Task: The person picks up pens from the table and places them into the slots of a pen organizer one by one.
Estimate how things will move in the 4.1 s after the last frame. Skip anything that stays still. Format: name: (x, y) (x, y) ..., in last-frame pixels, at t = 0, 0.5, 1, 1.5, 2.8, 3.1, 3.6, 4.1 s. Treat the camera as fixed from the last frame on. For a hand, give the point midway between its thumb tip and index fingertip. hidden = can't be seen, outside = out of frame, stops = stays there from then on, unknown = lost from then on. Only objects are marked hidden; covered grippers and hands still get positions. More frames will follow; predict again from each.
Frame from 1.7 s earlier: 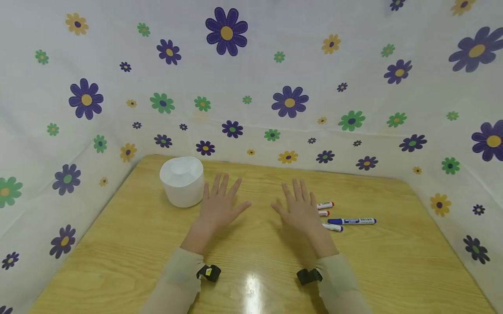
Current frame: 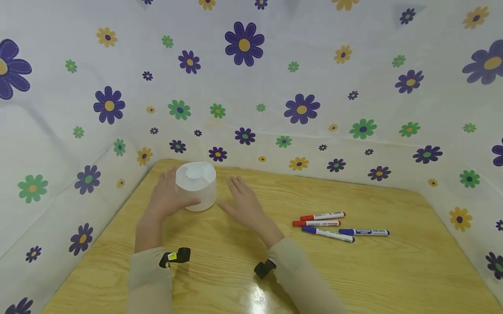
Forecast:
white round pen organizer: (196, 185) (196, 186) (196, 193) (198, 191) (241, 186) (249, 191) (256, 196) (259, 198)
right hand: (225, 188) (216, 181) (213, 185) (212, 183) (254, 183) (261, 187) (270, 194) (274, 198)

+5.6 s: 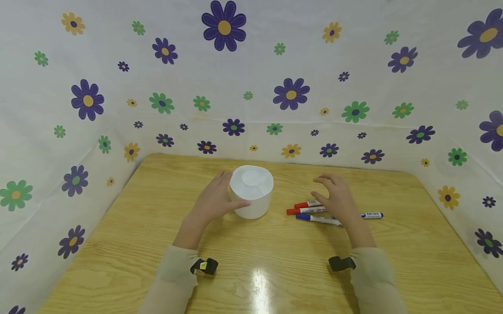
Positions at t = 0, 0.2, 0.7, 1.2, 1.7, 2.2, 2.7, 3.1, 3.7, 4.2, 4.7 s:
red-capped marker: (314, 203) (314, 203) (314, 203) (317, 203) (315, 209) (317, 199) (315, 186) (308, 179) (284, 190) (276, 193) (261, 190)
right hand: (313, 186) (316, 189) (332, 191) (334, 200) (335, 208) (333, 196) (328, 184) (324, 178) (299, 188) (289, 195) (308, 185)

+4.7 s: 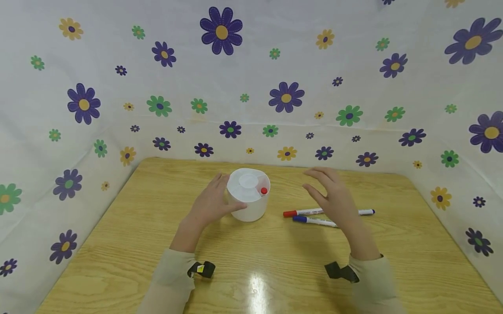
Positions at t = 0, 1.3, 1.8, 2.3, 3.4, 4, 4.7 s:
blue-capped marker: (363, 212) (363, 212) (350, 211) (350, 212) (351, 193) (333, 185) (305, 180)
right hand: (305, 180) (370, 196) (365, 208) (368, 213) (358, 187) (340, 180) (317, 178)

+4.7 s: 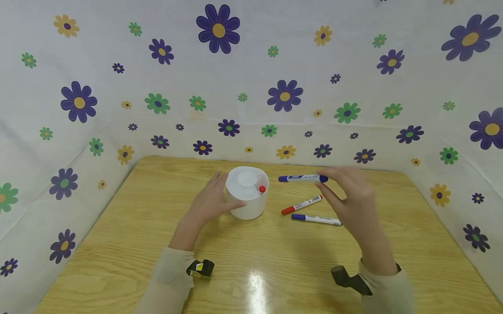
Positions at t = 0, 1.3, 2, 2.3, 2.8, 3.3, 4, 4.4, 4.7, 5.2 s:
blue-capped marker: (303, 179) (259, 195) (252, 191) stops
blue-capped marker: (317, 220) (317, 220) (317, 220) (317, 220) (317, 220) (307, 198) (310, 195) (310, 192) (306, 181) (292, 160)
right hand: (316, 176) (278, 193) (298, 175) (313, 187) (328, 211) (332, 219) (332, 204) (331, 195) (328, 184) (315, 165)

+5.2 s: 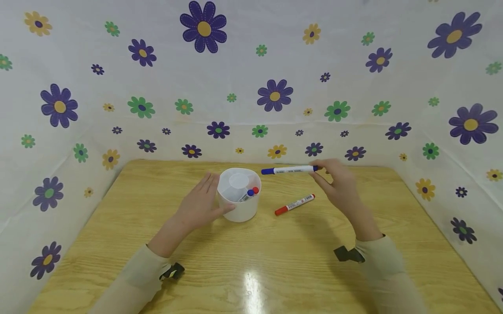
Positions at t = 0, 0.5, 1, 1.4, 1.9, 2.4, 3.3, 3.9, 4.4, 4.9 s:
blue-capped marker: (290, 170) (272, 166) (262, 167) (250, 175) stops
red-capped marker: (295, 205) (295, 205) (295, 205) (295, 205) (295, 205) (295, 205) (296, 211) (297, 206) (289, 200) (286, 188)
right hand: (311, 170) (290, 165) (276, 163) (274, 163) (281, 174) (298, 188) (311, 207) (311, 204) (303, 195) (298, 185)

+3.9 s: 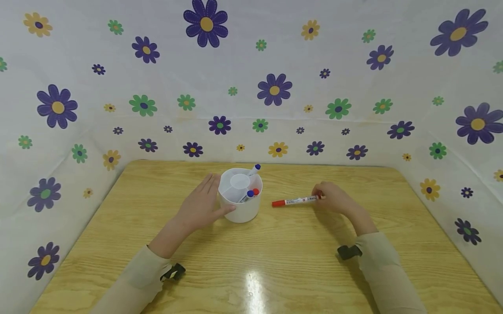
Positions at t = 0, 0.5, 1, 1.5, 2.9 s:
red-capped marker: (299, 201) (291, 195) (288, 183) (280, 170) (234, 180)
right hand: (313, 198) (305, 189) (300, 180) (294, 169) (244, 176)

